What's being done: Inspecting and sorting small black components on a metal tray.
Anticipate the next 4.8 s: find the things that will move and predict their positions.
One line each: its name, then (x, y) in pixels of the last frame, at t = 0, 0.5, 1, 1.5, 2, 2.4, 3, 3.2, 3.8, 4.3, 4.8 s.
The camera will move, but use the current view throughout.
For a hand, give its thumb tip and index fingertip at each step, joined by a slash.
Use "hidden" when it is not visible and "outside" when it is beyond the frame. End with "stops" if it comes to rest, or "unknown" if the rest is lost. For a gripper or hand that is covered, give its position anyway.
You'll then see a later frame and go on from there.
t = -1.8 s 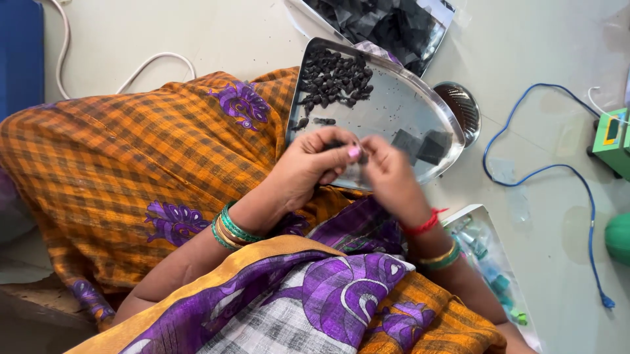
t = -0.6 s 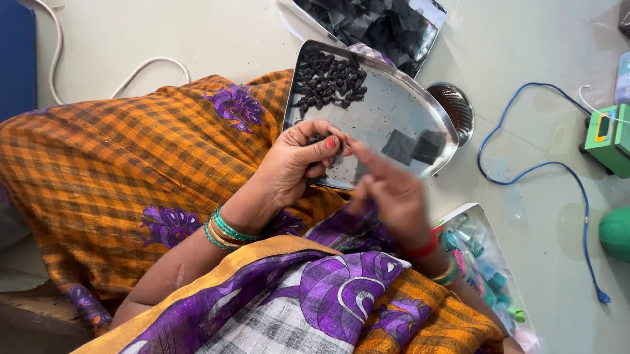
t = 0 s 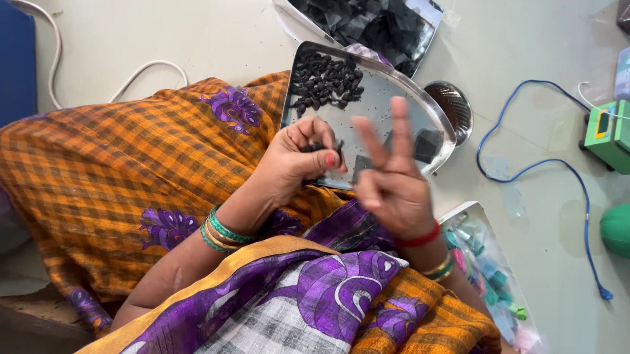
string of black fabric buds: (317, 148) (312, 146) (321, 157) (330, 183) (313, 146) (316, 148) (312, 140) (317, 146) (315, 150) (321, 149) (315, 143)
small black fabric bud: (315, 124) (315, 124) (315, 124) (311, 121) (380, 98) (345, 137) (361, 129) (340, 135) (335, 141) hidden hidden
left hand: (335, 154)/(329, 146) (329, 144)/(331, 139) (343, 166)/(343, 163) (345, 202)/(345, 196) (323, 129)/(324, 129) (335, 147)/(337, 142) (338, 144)/(342, 139) (340, 149)/(339, 144) (340, 160)/(333, 157) (344, 155)/(344, 150) (336, 140)/(334, 137)
right hand: (367, 178)/(387, 99) (361, 182)/(349, 143) (494, 189)/(485, 178) (322, 121)/(319, 113) (386, 102)/(398, 95) (350, 152)/(355, 148) (370, 139)/(376, 129) (354, 151)/(355, 145) (386, 152)/(380, 152) (362, 138)/(359, 138) (344, 176)/(339, 176)

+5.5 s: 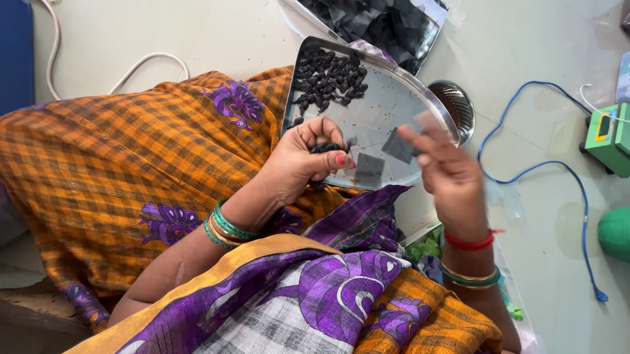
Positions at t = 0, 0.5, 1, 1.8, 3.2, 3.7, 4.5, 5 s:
string of black fabric buds: (325, 148) (326, 146) (314, 153) (317, 139) (336, 185) (322, 147) (307, 138) (316, 143)
small black fabric bud: (297, 122) (297, 122) hidden hidden hidden (357, 143) (332, 139) (345, 142)
left hand: (345, 153)/(339, 145) (349, 150)/(342, 145) (324, 129)/(328, 127) (333, 140)/(326, 134) (348, 203)/(350, 199) (344, 147)/(348, 143) (331, 134)/(330, 136) (344, 144)/(339, 142)
right hand: (423, 157)/(422, 123) (356, 179)/(370, 112) (445, 154)/(473, 108) (353, 180)/(351, 127) (303, 122)/(303, 117) (359, 153)/(365, 146) (383, 152)/(377, 153) (382, 134)/(376, 136)

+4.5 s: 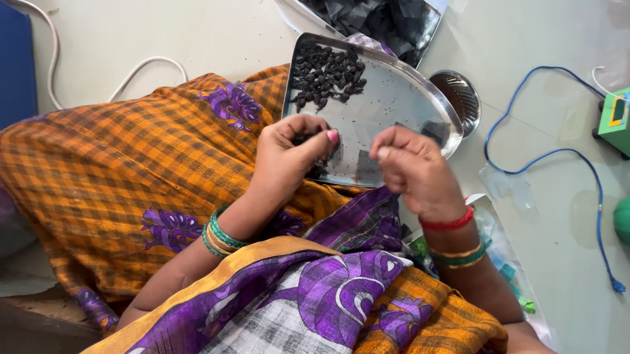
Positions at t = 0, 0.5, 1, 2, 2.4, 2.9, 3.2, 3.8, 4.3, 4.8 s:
string of black fabric buds: (307, 140) (317, 143) (332, 157) (323, 146) (313, 144) (318, 150) (311, 142) (315, 143) (341, 207) (324, 193)
small black fabric bud: (333, 140) (346, 141) hidden hidden hidden hidden hidden hidden hidden hidden
black sheer fabric square: hidden hidden hidden hidden hidden hidden hidden hidden (324, 143) (329, 129)
left hand: (331, 134)/(331, 137) (345, 143)/(340, 141) (355, 163)/(355, 163) (337, 144)/(341, 127) (325, 133)/(328, 125) (340, 151)/(335, 144) (326, 137)/(324, 127) (339, 148)/(338, 147) (340, 222)/(344, 214) (338, 222)/(336, 215)
right hand: (385, 150)/(379, 152) (383, 132)/(378, 135) (390, 129)/(384, 132) (368, 181)/(345, 159) (445, 164)/(430, 133) (357, 176)/(372, 105) (361, 177)/(339, 154) (511, 168)/(509, 163) (332, 150)/(342, 133) (405, 126)/(406, 122)

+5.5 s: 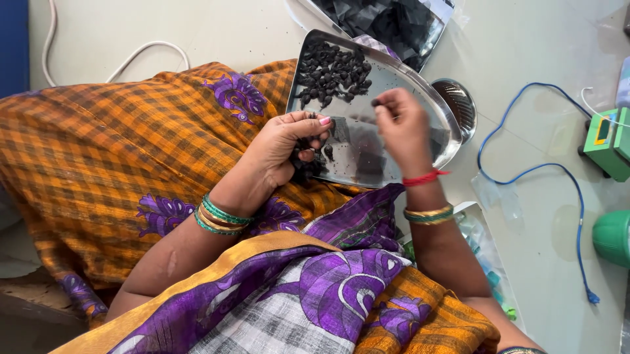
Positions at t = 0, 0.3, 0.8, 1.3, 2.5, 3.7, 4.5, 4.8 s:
string of black fabric buds: (303, 148) (313, 160) (313, 155) (309, 128) (336, 143) (328, 143) stops
small black fabric bud: (377, 102) (343, 151) (345, 147) hidden hidden hidden hidden hidden
left hand: (323, 122)/(323, 123) (338, 139)/(339, 141) (339, 137)/(340, 136) (324, 110)/(322, 110) (350, 142)/(345, 136) (345, 136)/(347, 136) (352, 143)/(352, 146) (350, 146)/(350, 143)
right hand: (378, 109)/(377, 104) (356, 149)/(350, 142) (356, 141)/(349, 109) (363, 157)/(355, 159) (388, 127)/(380, 130) (339, 156)/(331, 152) (377, 127)/(372, 129) (424, 139)/(421, 118)

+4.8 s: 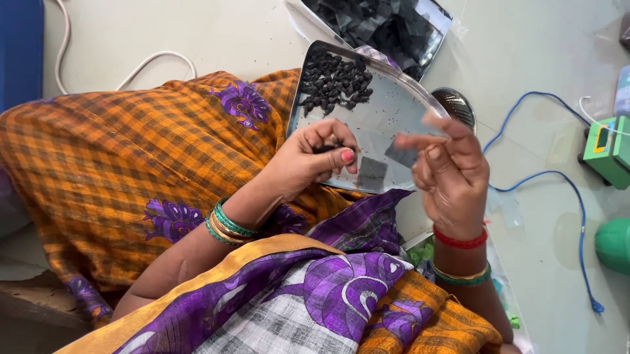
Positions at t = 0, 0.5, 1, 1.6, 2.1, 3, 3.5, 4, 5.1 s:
string of black fabric buds: (329, 148) (329, 148) (322, 141) (322, 143) (318, 144) (325, 159) (331, 178) (326, 148) (328, 150)
left hand: (350, 152)/(351, 149) (348, 154)/(342, 147) (334, 135)/(335, 134) (341, 144)/(333, 136) (340, 146)/(333, 138) (335, 168)/(336, 165) (340, 196)/(344, 194) (342, 144)/(346, 143) (352, 154)/(354, 150)
right hand: (422, 146)/(419, 125) (357, 182)/(373, 111) (379, 189)/(371, 152) (389, 179)/(416, 108) (354, 186)/(352, 134) (464, 177)/(445, 167) (338, 165)/(328, 154) (374, 153)/(381, 143) (352, 153)/(346, 153)

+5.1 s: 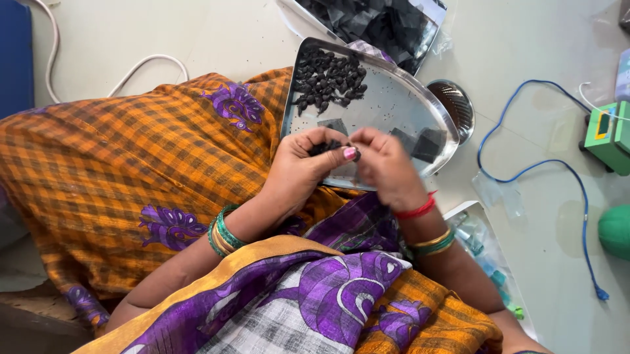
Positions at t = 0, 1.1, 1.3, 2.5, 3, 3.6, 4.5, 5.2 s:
string of black fabric buds: (325, 148) (325, 147) (322, 146) (315, 140) (308, 142) (331, 158) (314, 151) (325, 155)
left hand: (349, 151)/(351, 147) (345, 152)/(338, 144) (341, 149)/(334, 144) (332, 134)/(330, 131) (324, 127)/(318, 123) (351, 169)/(344, 145) (334, 139)/(339, 139) (342, 164)/(343, 160)
right hand: (350, 150)/(343, 150) (436, 153)/(443, 113) (388, 220)/(373, 212) (403, 198)/(381, 196) (400, 196)/(394, 196) (369, 180)/(390, 110) (383, 182)/(378, 153) (497, 166)/(490, 165)

